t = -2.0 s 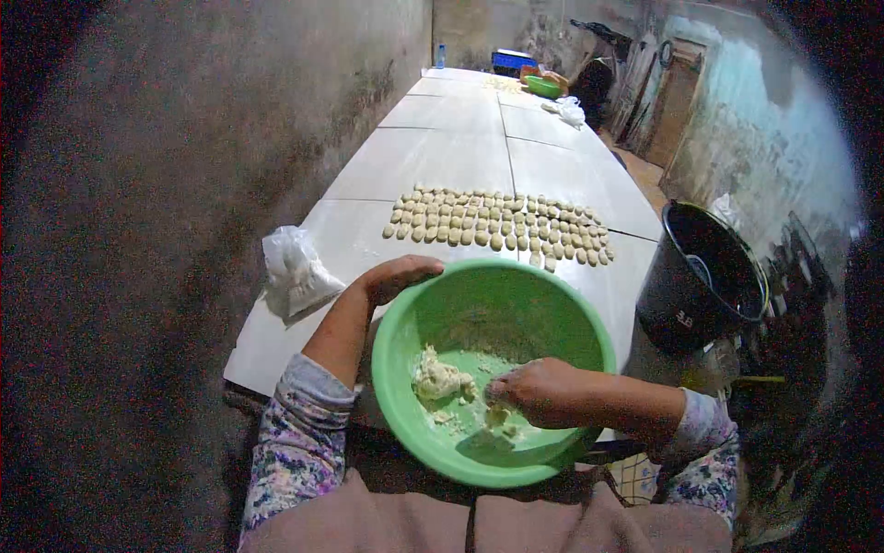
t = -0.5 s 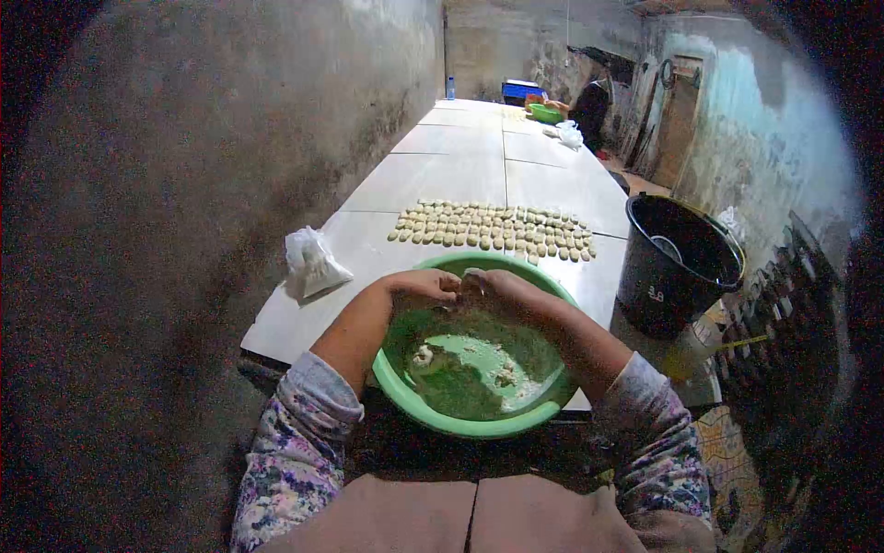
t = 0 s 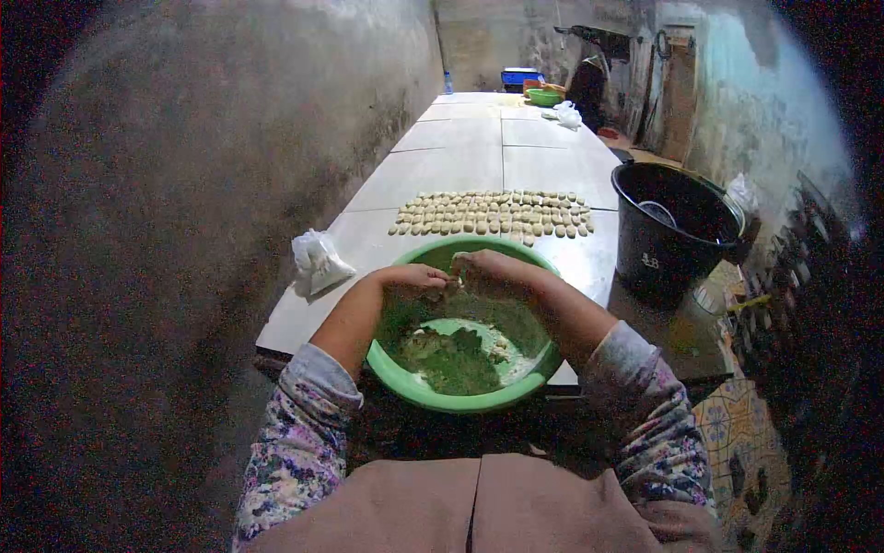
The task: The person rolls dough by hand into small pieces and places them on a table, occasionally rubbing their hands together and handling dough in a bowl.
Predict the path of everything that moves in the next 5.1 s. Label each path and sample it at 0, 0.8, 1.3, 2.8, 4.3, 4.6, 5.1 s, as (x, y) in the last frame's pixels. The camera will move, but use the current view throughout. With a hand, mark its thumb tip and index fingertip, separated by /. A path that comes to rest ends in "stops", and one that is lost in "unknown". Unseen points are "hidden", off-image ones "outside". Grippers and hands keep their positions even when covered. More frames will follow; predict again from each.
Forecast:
left hand: (461, 277)/(470, 278) (445, 278)/(453, 278) (447, 282)/(457, 282) (443, 296)/(452, 284) (453, 286)/(450, 289) (452, 277)/(452, 279) (441, 251)/(433, 228)
right hand: (464, 276)/(455, 271) (450, 266)/(441, 263) (456, 266)/(453, 270) (451, 274)/(451, 291) (477, 301)/(462, 297) (470, 311)/(465, 311) (472, 314)/(464, 315)

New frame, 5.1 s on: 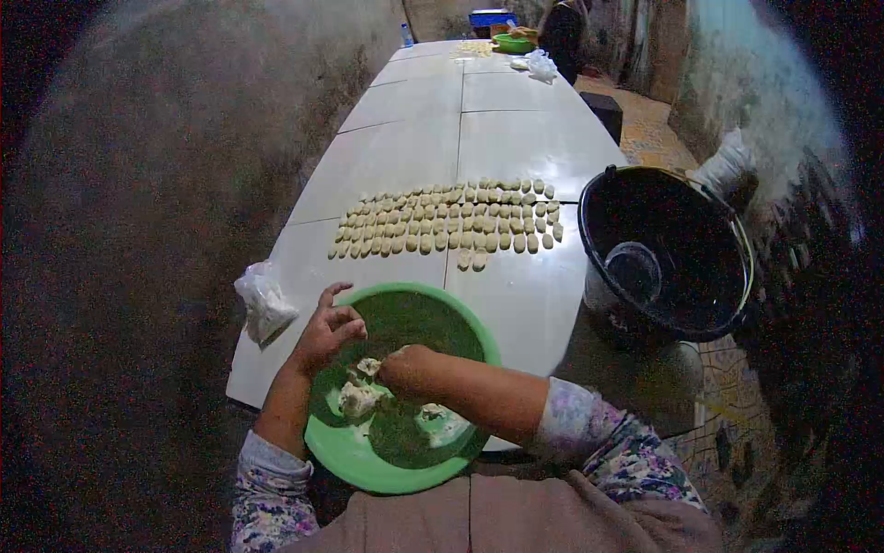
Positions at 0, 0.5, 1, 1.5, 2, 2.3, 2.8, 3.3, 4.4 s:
green plastic bowl: (401, 388) (395, 388) (397, 387) (410, 349) (414, 351) (405, 337) stops
left hand: (362, 322)/(355, 288) (361, 326)/(346, 289) (362, 326)/(347, 288) (380, 289)/(373, 247) (383, 298)/(382, 248) (386, 311)/(399, 280) (385, 319)/(398, 309) (387, 312)/(396, 309) (372, 317)/(374, 317)
right hand: (403, 383)/(396, 380) (398, 380)/(392, 377) (404, 374)/(391, 369) (403, 337)/(385, 317) (408, 328)/(397, 305) (401, 294)/(393, 301) (400, 303)/(401, 303) (394, 294)/(401, 304) (400, 300)/(399, 286)

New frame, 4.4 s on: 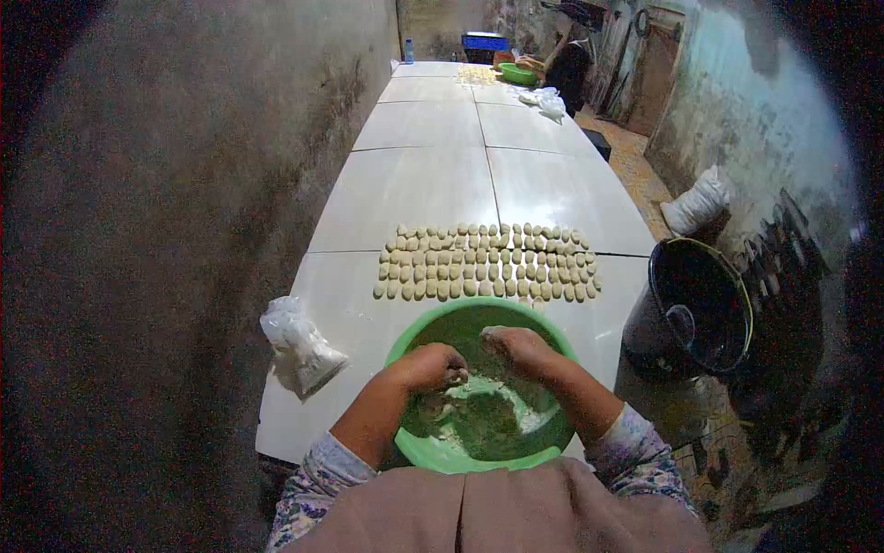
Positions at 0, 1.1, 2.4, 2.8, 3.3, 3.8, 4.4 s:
small dough piece: hidden (462, 344) (448, 341) (445, 339) (442, 336) (458, 334) (462, 339)
left hand: (464, 372)/(462, 371) (462, 344)/(466, 346) (458, 316)/(472, 334) (441, 322)/(448, 318) (442, 308)/(449, 316) (459, 326)/(473, 331) (465, 335)/(466, 347)
right hand: (494, 354)/(487, 339) (468, 344)/(467, 331) (464, 351)/(460, 339) (483, 340)/(476, 324) (477, 346)/(471, 326) (469, 343)/(461, 320) (469, 341)/(462, 328)

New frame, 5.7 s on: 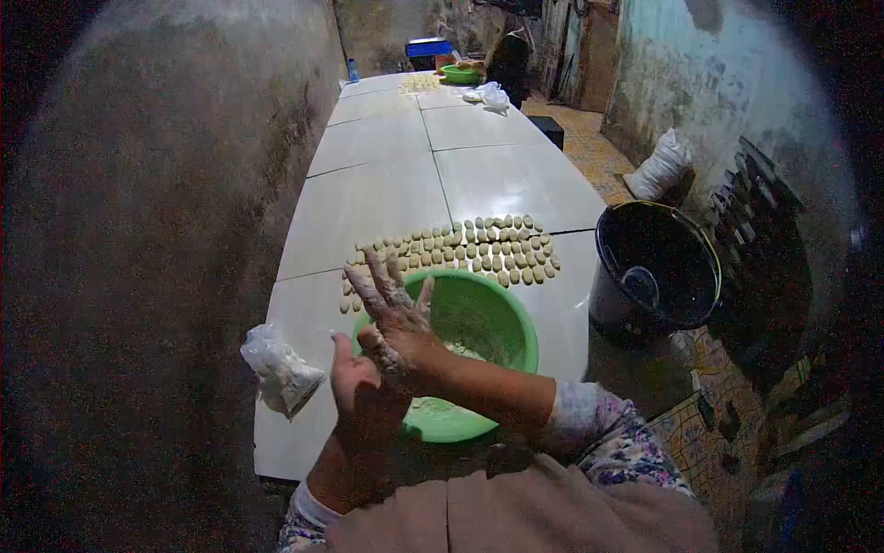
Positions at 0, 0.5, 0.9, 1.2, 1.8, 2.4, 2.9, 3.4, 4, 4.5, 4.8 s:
small dough piece: hidden hidden hidden hidden hidden hidden hidden hidden (449, 348) (423, 341) (427, 338)
left hand: (347, 324)/(397, 289) (375, 311)/(386, 277) (394, 312)/(429, 279) (366, 318)/(398, 284) (358, 355)/(386, 301) (371, 339)/(399, 296) (374, 330)/(419, 306) (371, 327)/(419, 291) (396, 329)/(441, 319) (401, 327)/(426, 321) (415, 325)/(428, 316)
right hand: (338, 355)/(342, 282) (374, 328)/(376, 280) (399, 312)/(398, 263) (393, 343)/(396, 292) (379, 354)/(376, 299) (377, 358)/(383, 305) (413, 311)/(420, 286) (422, 307)/(414, 275) (441, 302)/(432, 284) (436, 341)/(426, 323) (438, 344)/(434, 331)

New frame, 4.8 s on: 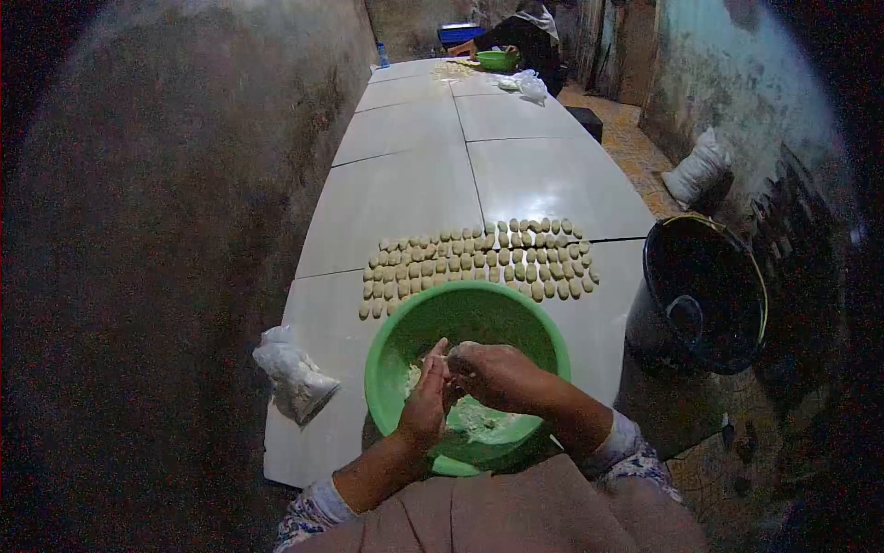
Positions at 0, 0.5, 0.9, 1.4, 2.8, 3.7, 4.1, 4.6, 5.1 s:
green plastic bowl: (467, 377) (467, 377) (467, 377) (467, 377) (467, 377) (465, 359) (465, 358) (468, 358) (474, 383)
small dough piece: (447, 368) (458, 363) (462, 351) (457, 363) (435, 359) (367, 246) stops
left hand: (435, 354)/(451, 340) (456, 365)/(462, 361) (466, 372)/(459, 359) (457, 377)/(469, 373) (428, 354)/(421, 332) (368, 240)/(362, 242) (369, 241)/(360, 236) (413, 296)/(406, 275) (401, 340)/(412, 314)
right hand: (458, 377)/(455, 361) (469, 365)/(458, 350) (463, 361)/(463, 350) (454, 360)/(461, 374) (457, 348)/(463, 342) (488, 414)/(483, 389) (488, 413)/(487, 392) (461, 360)/(456, 340) (452, 364)/(447, 355)

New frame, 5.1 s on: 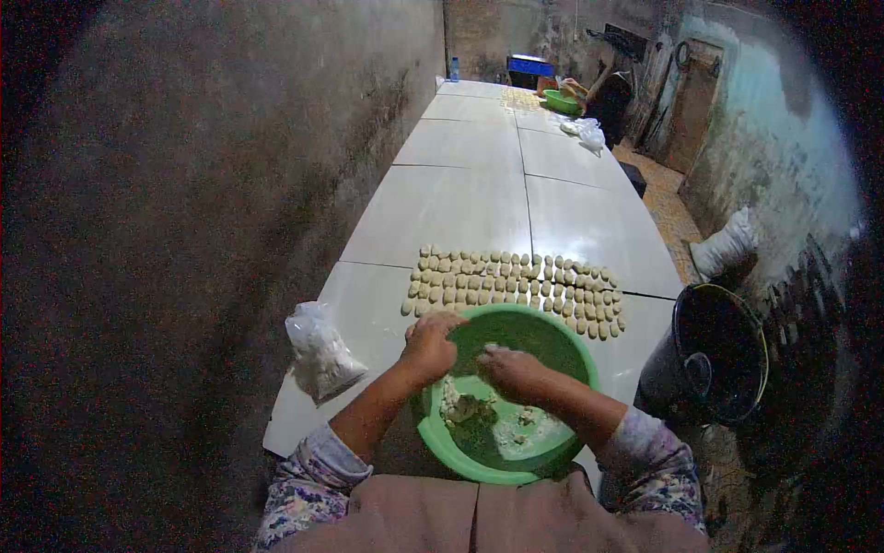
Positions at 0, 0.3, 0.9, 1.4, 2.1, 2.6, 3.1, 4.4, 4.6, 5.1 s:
left hand: (451, 340)/(467, 319) (485, 338)/(485, 325) (481, 338)/(487, 337) (482, 344)/(480, 338) (490, 371)/(493, 350) (488, 364)/(493, 355) (484, 341)/(491, 346) (499, 387)/(502, 373) (496, 384)/(501, 372) (480, 340)/(484, 339)
right hand: (492, 372)/(488, 363) (501, 350)/(491, 336) (494, 354)/(489, 349) (486, 363)/(480, 347) (486, 346)/(495, 351) (490, 352)/(487, 336) (486, 356)/(490, 332) (498, 349)/(500, 334) (500, 345)/(503, 332) (497, 340)/(495, 330)

